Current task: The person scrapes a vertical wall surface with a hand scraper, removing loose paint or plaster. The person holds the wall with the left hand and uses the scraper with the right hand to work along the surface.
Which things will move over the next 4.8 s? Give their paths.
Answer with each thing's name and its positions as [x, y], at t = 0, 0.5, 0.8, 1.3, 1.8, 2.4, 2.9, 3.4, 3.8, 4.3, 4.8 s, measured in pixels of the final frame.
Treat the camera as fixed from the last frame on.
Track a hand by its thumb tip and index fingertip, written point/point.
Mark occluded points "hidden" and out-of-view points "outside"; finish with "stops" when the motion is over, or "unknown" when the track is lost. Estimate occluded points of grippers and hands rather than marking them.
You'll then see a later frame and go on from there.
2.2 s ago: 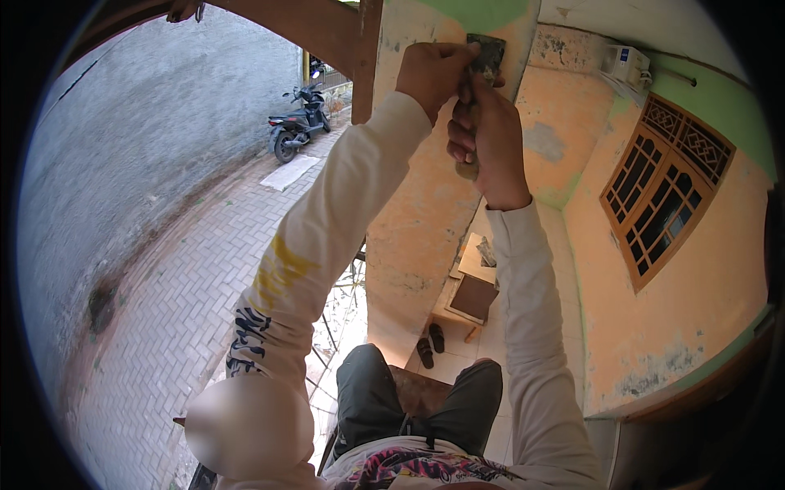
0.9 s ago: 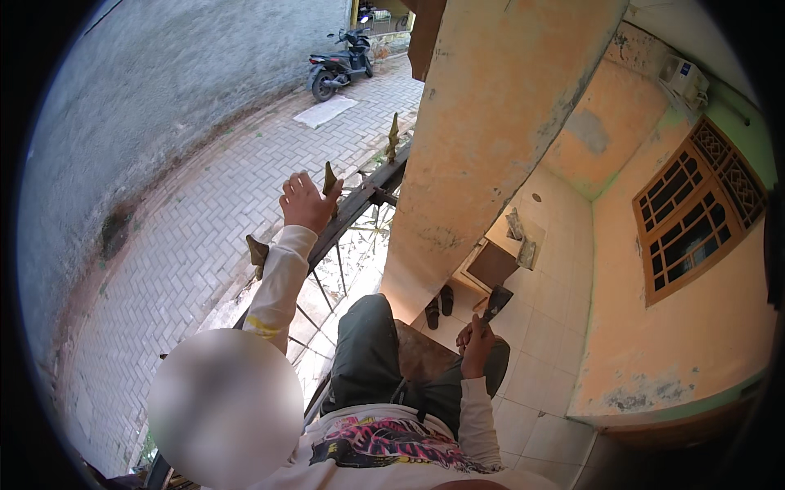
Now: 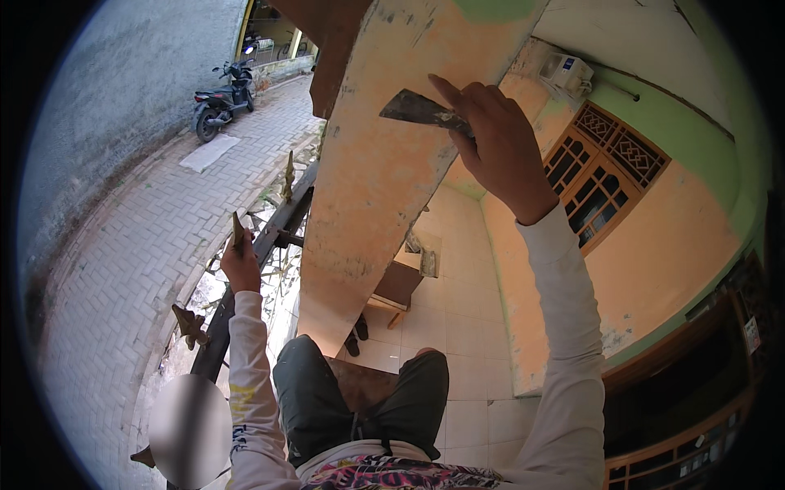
metal hand scraper with wooden handle: [446, 119] [448, 102] [446, 95] [443, 117] [429, 120] [421, 122] [420, 123] [421, 118] [419, 119] [417, 144] [415, 143]
right hand: [453, 124]/[440, 76] [466, 119]/[450, 58] [463, 113]/[447, 50] [451, 133]/[444, 65] [445, 137]/[441, 73] [437, 138]/[440, 74] [436, 138]/[438, 73] [431, 135]/[438, 76] [431, 135]/[438, 76] [436, 158]/[439, 93] [432, 160]/[436, 90]

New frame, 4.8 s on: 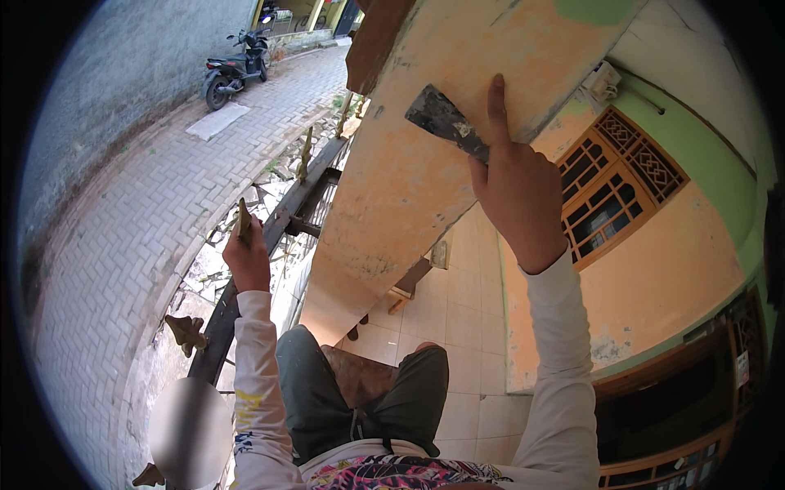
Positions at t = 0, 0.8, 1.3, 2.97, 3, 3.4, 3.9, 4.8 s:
metal hand scraper with wooden handle: [467, 137] [463, 139] [462, 138] [514, 113] [518, 112] [515, 114] [509, 116] [501, 121]
right hand: [482, 159]/[502, 81] [474, 158]/[501, 82] [474, 159]/[499, 82] [527, 136]/[511, 66] [530, 133]/[514, 63] [529, 133]/[515, 65] [527, 137]/[515, 65] [513, 142]/[511, 66]

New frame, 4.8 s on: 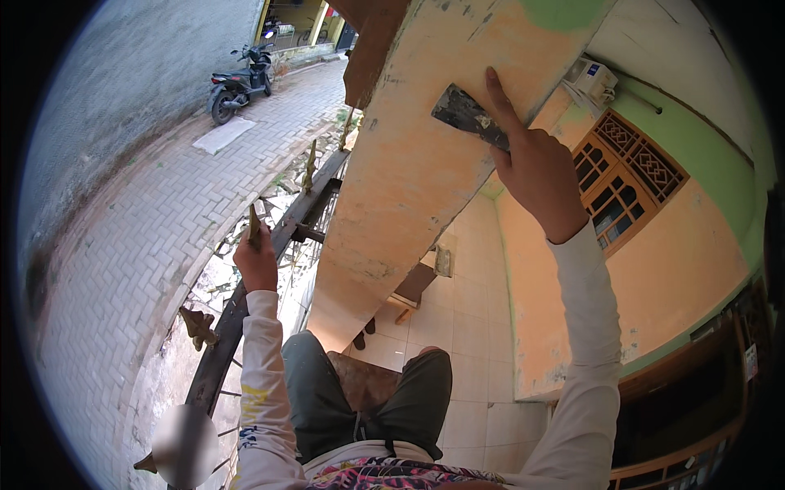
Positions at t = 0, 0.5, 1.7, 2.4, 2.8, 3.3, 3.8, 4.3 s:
metal hand scraper with wooden handle: [487, 127] [482, 129] [484, 128] [467, 190] [457, 195] stops
right hand: [500, 147]/[493, 77] [498, 148]/[490, 77] [498, 147]/[491, 76] [478, 202]/[483, 138] [467, 208]/[474, 145] stops

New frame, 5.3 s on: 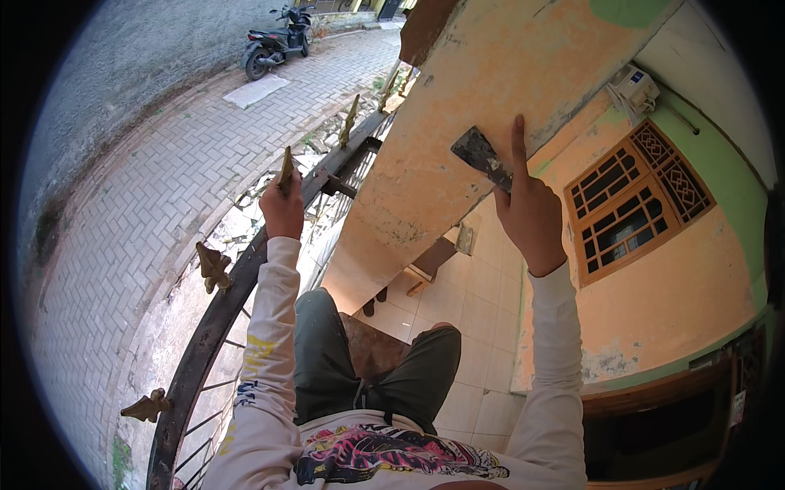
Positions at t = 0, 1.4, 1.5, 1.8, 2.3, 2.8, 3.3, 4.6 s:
metal hand scraper with wooden handle: [494, 169] [490, 172] [489, 174] [488, 173] [486, 172] [502, 168] [521, 161] [490, 195]
right hand: [502, 190]/[522, 122] [499, 191]/[521, 126] [499, 191]/[521, 127] [498, 191]/[519, 127] [497, 191]/[518, 127] [498, 188]/[533, 125] [513, 179]/[539, 116] [496, 208]/[513, 150]

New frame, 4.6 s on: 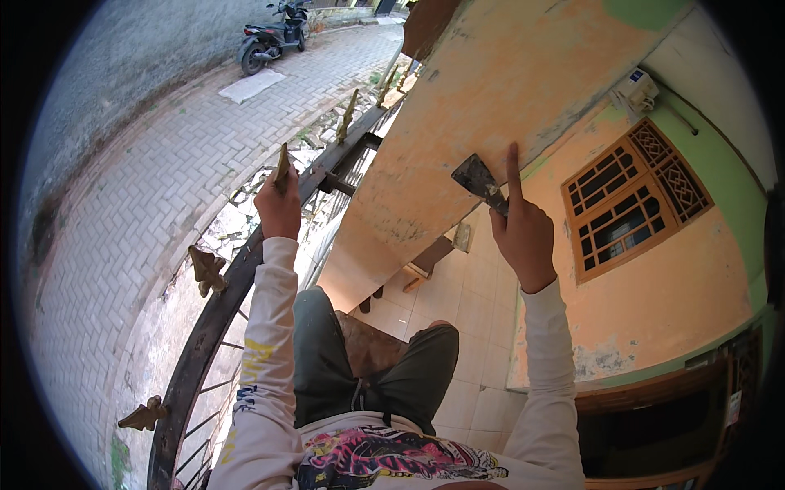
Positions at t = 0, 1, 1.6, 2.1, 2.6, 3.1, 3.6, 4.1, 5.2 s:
metal hand scraper with wooden handle: [492, 194] [593, 122] [601, 73] [602, 59] [604, 66] [575, 78] [634, 99] [545, 137] [556, 173]
right hand: [497, 207]/[517, 149] [582, 145]/[608, 119] [591, 88]/[599, 56] [591, 66]/[606, 42] [607, 69]/[587, 66] [559, 79]/[537, 78] [601, 97]/[614, 65] [536, 150]/[529, 104] [544, 178]/[562, 115]

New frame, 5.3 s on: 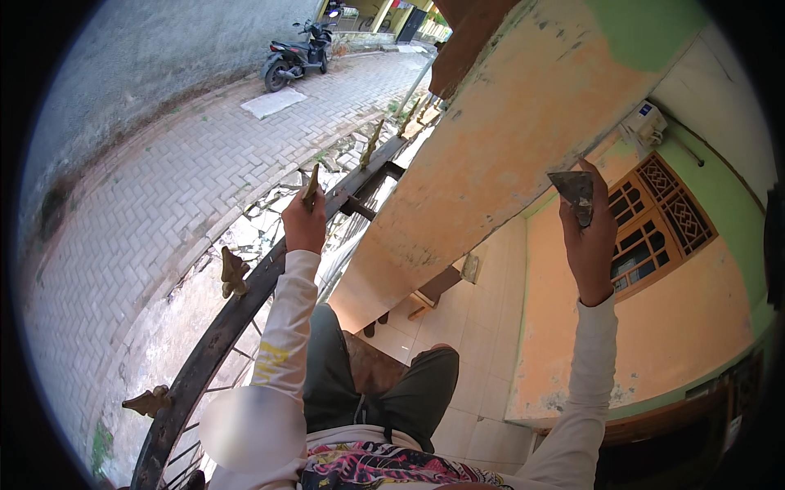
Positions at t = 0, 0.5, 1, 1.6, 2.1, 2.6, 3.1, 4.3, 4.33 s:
metal hand scraper with wooden handle: [583, 205] [573, 121] [594, 97] [601, 107] [607, 104] [602, 103] [598, 101] [595, 90] [595, 90]
right hand: [561, 201]/[588, 158] [577, 130]/[544, 125] [591, 101]/[575, 118] [601, 106]/[593, 122] [608, 105]/[603, 121] [600, 103]/[596, 120] [597, 99]/[593, 114] [593, 88]/[590, 108] [593, 87]/[591, 107]

